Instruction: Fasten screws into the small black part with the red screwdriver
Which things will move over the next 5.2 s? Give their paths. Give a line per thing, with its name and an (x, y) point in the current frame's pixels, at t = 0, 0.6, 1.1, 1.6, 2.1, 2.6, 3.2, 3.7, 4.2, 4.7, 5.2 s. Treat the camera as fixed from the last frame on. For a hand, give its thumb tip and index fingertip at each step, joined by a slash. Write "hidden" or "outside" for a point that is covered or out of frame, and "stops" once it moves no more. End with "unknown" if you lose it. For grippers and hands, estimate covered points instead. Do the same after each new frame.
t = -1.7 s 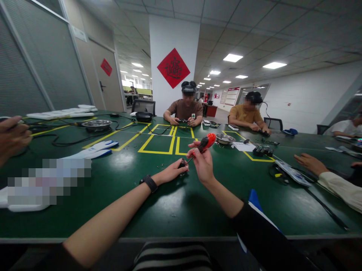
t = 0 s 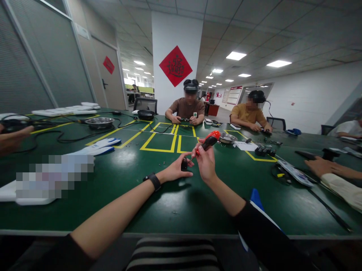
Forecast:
left hand: (193, 175)/(193, 154) (192, 166)/(191, 166) stops

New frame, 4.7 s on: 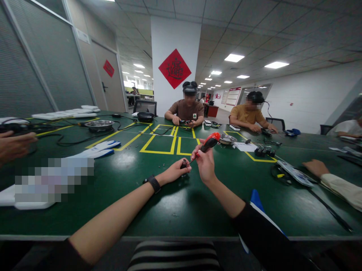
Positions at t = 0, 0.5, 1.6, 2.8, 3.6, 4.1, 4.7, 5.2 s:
red and black screwdriver: (206, 146) (205, 146) (206, 146) (206, 145) (207, 149) (209, 157) (204, 153) (201, 157)
left hand: (192, 168)/(190, 168) (192, 168)/(190, 168) (192, 169)/(190, 168) (192, 171)/(192, 167) (190, 171)/(190, 167) (190, 173)/(188, 165) (188, 178)/(188, 159) (168, 153)/(165, 154)
right hand: (199, 151)/(203, 142) (198, 149)/(203, 145) (198, 148)/(201, 145) (200, 148)/(200, 144) (212, 143)/(206, 151) (214, 147)/(209, 156) (207, 150)/(204, 151) (198, 154)/(196, 153)

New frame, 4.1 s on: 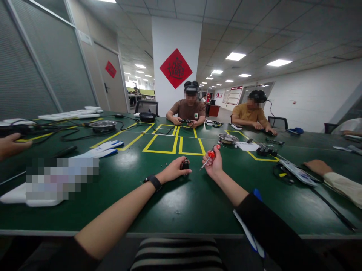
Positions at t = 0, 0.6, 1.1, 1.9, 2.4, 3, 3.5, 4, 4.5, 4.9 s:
red and black screwdriver: (210, 157) (206, 152) (203, 156) (198, 158) (193, 160) (192, 159) (197, 156) (199, 155) (197, 160) (193, 162)
left hand: (192, 172)/(190, 165) (190, 177)/(190, 158) (170, 153)/(168, 153) (169, 161)/(166, 159) (169, 160)/(166, 160) (168, 158)/(166, 160) (169, 152)/(171, 158) (171, 154)/(173, 158) (170, 150)/(171, 151) (178, 153)/(180, 156)
right hand: (216, 147)/(211, 155) (209, 149)/(206, 150) (200, 153)/(198, 152) (197, 156)/(197, 155) (193, 160)/(192, 157) (192, 161)/(192, 157) (200, 155)/(199, 154) (201, 154)/(200, 153) (194, 165)/(193, 159) (192, 166)/(191, 163)

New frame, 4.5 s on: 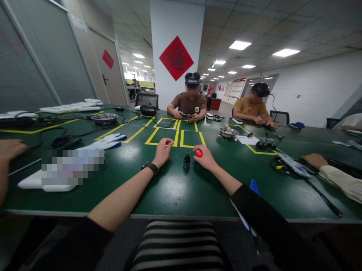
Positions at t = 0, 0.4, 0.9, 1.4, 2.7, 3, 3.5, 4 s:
red and black screwdriver: (199, 152) (194, 154) (195, 156) (193, 158) (192, 161) (193, 161) stops
left hand: (173, 142)/(173, 143) (180, 145)/(182, 148) (187, 154)/(188, 155) (187, 153)/(188, 157) (189, 163)/(189, 153) (190, 165)/(189, 155) stops
right hand: (196, 156)/(194, 151) (193, 157)/(193, 154) (190, 155)/(191, 155) (191, 154)/(190, 154) (190, 159)/(190, 159) stops

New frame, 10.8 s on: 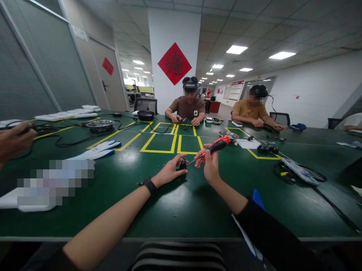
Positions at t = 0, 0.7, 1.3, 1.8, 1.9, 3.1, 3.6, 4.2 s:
red and black screwdriver: (212, 148) (203, 147) (205, 148) (205, 149) (204, 148) (208, 157) (201, 147) (201, 147)
left hand: (188, 172)/(189, 155) (188, 169)/(189, 165) stops
right hand: (208, 150)/(206, 146) (196, 152)/(196, 145) (194, 155)/(200, 148) (195, 154)/(202, 150) (196, 153)/(201, 149) (194, 158)/(202, 156) (196, 154)/(196, 148) (199, 154)/(198, 143)

